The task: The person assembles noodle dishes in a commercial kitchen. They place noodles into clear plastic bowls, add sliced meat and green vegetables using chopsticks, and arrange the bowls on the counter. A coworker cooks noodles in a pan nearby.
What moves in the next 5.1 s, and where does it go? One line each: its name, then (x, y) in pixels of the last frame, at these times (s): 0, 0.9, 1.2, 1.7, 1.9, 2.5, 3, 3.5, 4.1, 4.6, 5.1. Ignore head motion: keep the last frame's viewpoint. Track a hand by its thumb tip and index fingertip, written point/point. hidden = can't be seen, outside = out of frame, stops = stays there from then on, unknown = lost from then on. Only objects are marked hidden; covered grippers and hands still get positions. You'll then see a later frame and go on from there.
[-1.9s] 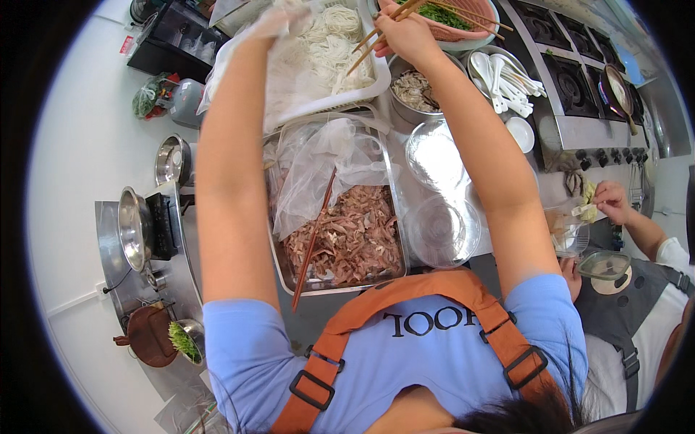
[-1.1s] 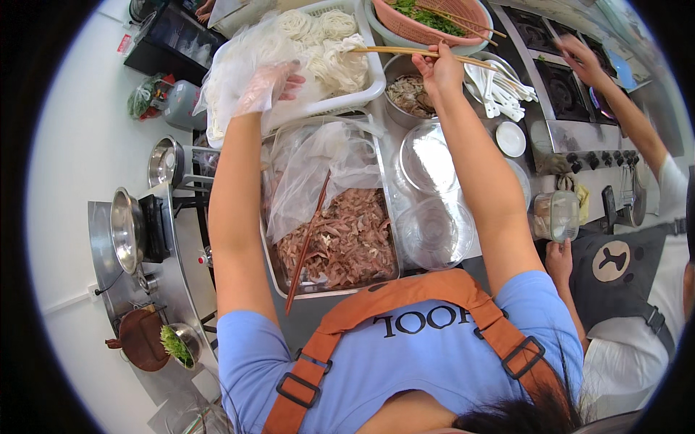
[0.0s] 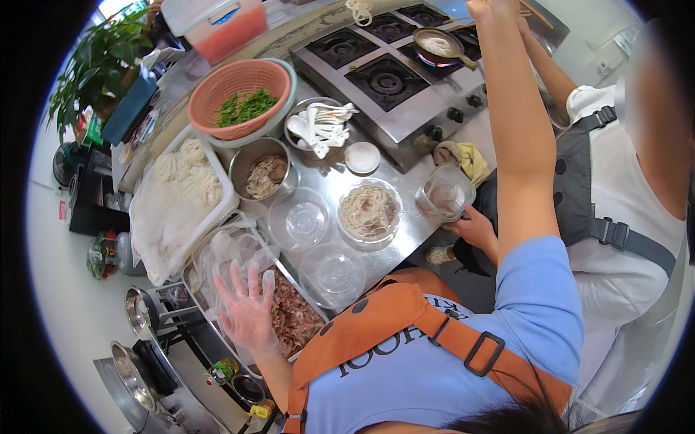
pair of long light bamboo chopsticks: (491, 11) (475, 34) (483, 17) (418, 151) (346, 232) (323, 279) (408, 205) (324, 300) (292, 256) (301, 282) (294, 243)
portion of white noodles: (359, 9) (436, 42) (437, 43) (437, 43) (437, 43) (437, 43) (437, 43) (437, 43) hidden hidden hidden
handful of sliced meat: hidden hidden hidden hidden hidden hidden hidden hidden hidden (273, 327) (270, 343)
left hand: (219, 312)/(217, 273) (262, 310)/(256, 274) (264, 277)/(272, 237) (262, 208)/(290, 170) (266, 207)/(268, 183) (234, 247)/(245, 210) (254, 361)/(257, 347) (256, 361)/(267, 346) (245, 350)/(256, 336) (255, 321)/(266, 312) (260, 345)/(263, 331)
right hand: outside (474, 27)/(469, 31) (487, 7)/(482, 14) (387, 155)/(386, 147) (330, 266)/(325, 242) (314, 302)/(314, 291) (428, 176)/(409, 198) (311, 314)/(316, 310) (277, 258)/(279, 261) (293, 273)/(291, 280) (277, 245)/(281, 248)

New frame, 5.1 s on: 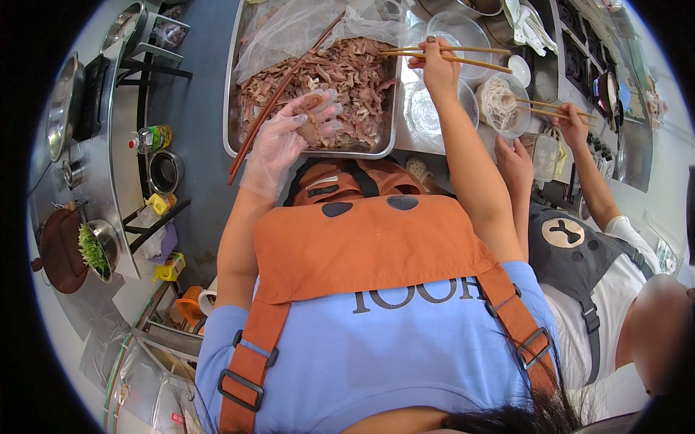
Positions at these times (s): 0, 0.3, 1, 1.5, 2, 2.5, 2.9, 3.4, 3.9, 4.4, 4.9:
pair of long light bamboo chopsticks: (445, 55) (453, 78) (434, 68) (449, 73) (436, 129) (433, 61) (453, 84) (461, 116) (414, 156) (433, 143) (437, 139)
handful of sliced meat: (315, 114) (325, 114) (325, 105) (324, 105) (323, 98) (319, 112) (321, 115) (296, 112) (268, 124) (307, 142) (306, 139)
left hand: (301, 107)/(319, 94) (305, 88)/(331, 87) (301, 82)/(335, 80) (305, 80)/(335, 80) (303, 72)/(335, 68) (293, 88)/(328, 82) (305, 91)/(333, 88) (268, 94)/(302, 85) (242, 115)/(273, 101) (289, 119)/(319, 118) (286, 115)/(316, 113)
right hand: (430, 40)/(422, 45) (456, 65)/(444, 68) (418, 49)/(412, 53) (445, 55)/(434, 60) (426, 110)/(416, 114) (420, 46)/(413, 50) (459, 70)/(447, 75) (445, 97)/(437, 103) (388, 141)/(385, 144) (443, 126)/(430, 134) (420, 121)/(411, 127)

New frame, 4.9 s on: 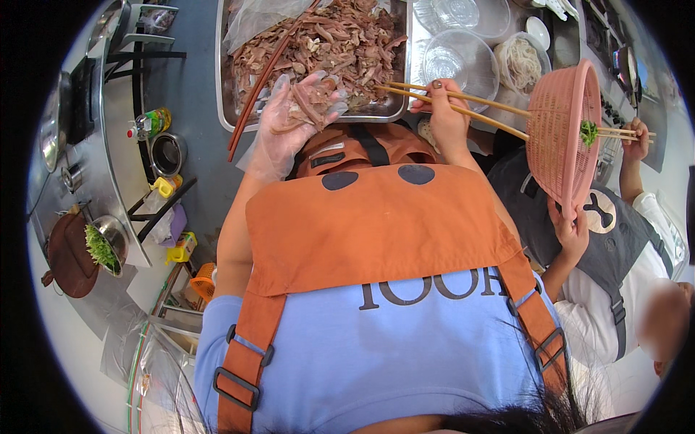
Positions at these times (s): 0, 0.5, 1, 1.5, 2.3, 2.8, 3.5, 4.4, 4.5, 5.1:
pair of long light bamboo chopsticks: (456, 102) (450, 109) (466, 110) (465, 108) (440, 105) (473, 101) (448, 84) (462, 89) (463, 88) (477, 106)
handful of sliced meat: (308, 105) (325, 105) (302, 106) (298, 109) (306, 110) (307, 108) (307, 108) (305, 105) (304, 105) (320, 91)
left hand: (285, 82)/(318, 76) (307, 78)/(341, 78) (274, 81)/(315, 75) (275, 88)/(307, 79) (284, 87)/(318, 82) (287, 85)/(319, 81) (289, 86)/(319, 80) (283, 83)/(316, 77) (284, 83)/(317, 77) (293, 68)/(332, 63)
right hand: (436, 82)/(427, 88) (466, 94)/(451, 102) (446, 90)/(436, 93) (445, 87)/(433, 92) (414, 86)/(408, 90) (482, 88)/(471, 92) (428, 66)/(419, 69) (460, 70)/(445, 76) (463, 71)/(447, 77) (478, 84)/(458, 89)

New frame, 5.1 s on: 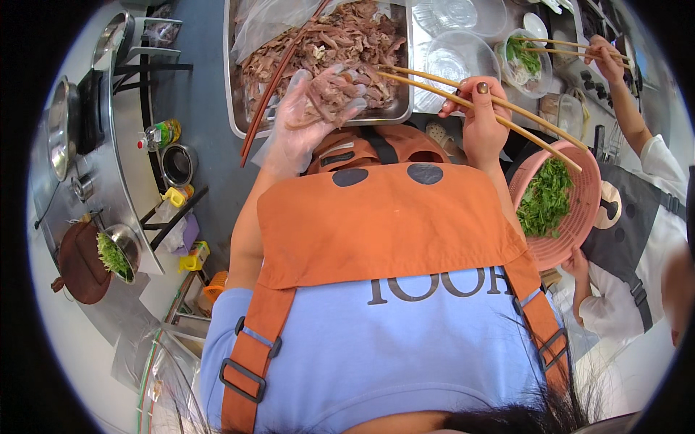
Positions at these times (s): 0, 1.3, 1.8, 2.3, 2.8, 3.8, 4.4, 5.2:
pair of long light bamboo chopsticks: (481, 105) (521, 235) (511, 261) (517, 268) (526, 261) (614, 235) (645, 327) (611, 203)
handful of sliced meat: (328, 98) (469, 55) (595, 67) (647, 64) (634, 63) stops
left hand: (300, 76)/(338, 70) (469, 24)/(497, 35) (598, 48)/(604, 59) (648, 58)/(645, 57) (634, 56)/(632, 49) (495, 179)/(518, 160) (446, 170)/(486, 146) (415, 42)/(461, 37)
right hand: (481, 83)/(461, 89) (517, 228)/(516, 223) (511, 258)/(506, 259) (515, 258)/(507, 263) (524, 252)/(518, 255) (623, 240)/(615, 234) (633, 350)/(633, 349) (624, 213)/(612, 207)

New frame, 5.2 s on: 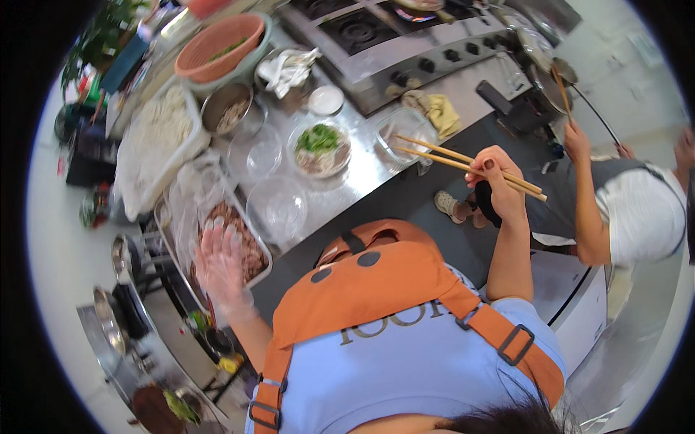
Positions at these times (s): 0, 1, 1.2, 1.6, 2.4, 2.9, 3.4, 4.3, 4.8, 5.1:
pair of long light bamboo chopsticks: (472, 166) (273, 272) (242, 260) (244, 250) (244, 250) (244, 250) (244, 250) (244, 250) (244, 250) hidden
left hand: (195, 251)/(208, 229) (174, 281)/(186, 267) (173, 286)/(182, 268) (173, 285)/(182, 272) (205, 272)/(218, 264) (321, 263)/(328, 262) (321, 223)/(315, 215) (315, 241)/(315, 238) (261, 188)/(258, 188) (263, 182)/(260, 181)
right hand: (487, 159)/(474, 169) (271, 280)/(273, 277) (243, 274)/(245, 270) (272, 270)/(269, 266) (376, 251)/(376, 242) (376, 256)/(377, 247) (370, 208)/(372, 199) (329, 197)/(324, 186) (350, 212)/(345, 207) (377, 219)/(373, 214)

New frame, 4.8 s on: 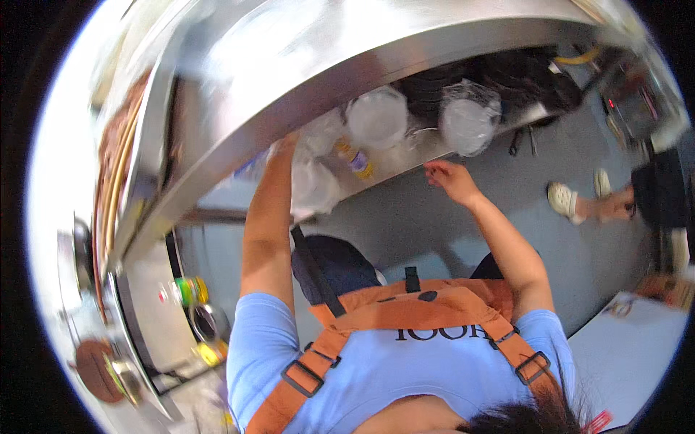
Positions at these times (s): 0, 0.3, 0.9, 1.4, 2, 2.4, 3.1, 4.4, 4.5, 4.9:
round clear plastic lid: hidden hidden hidden hidden hidden hidden (290, 97) (560, 267) (583, 295) hidden
left hand: (290, 116)/(286, 116) (300, 118)/(296, 117) (312, 130)/(314, 121) (319, 125)/(320, 116) (310, 114)/(310, 105) (296, 109)/(292, 101) (286, 80)/(278, 80) (544, 260)/(539, 230) (580, 283)/(566, 229) unknown
right hand: (433, 173)/(426, 164) (479, 196)/(473, 188) (498, 241)/(493, 233) (496, 236)/(492, 228) (496, 233)/(493, 225) (497, 224)/(493, 216) (476, 194)/(469, 187) (595, 269)/(600, 246) (618, 294)/(625, 270) unknown

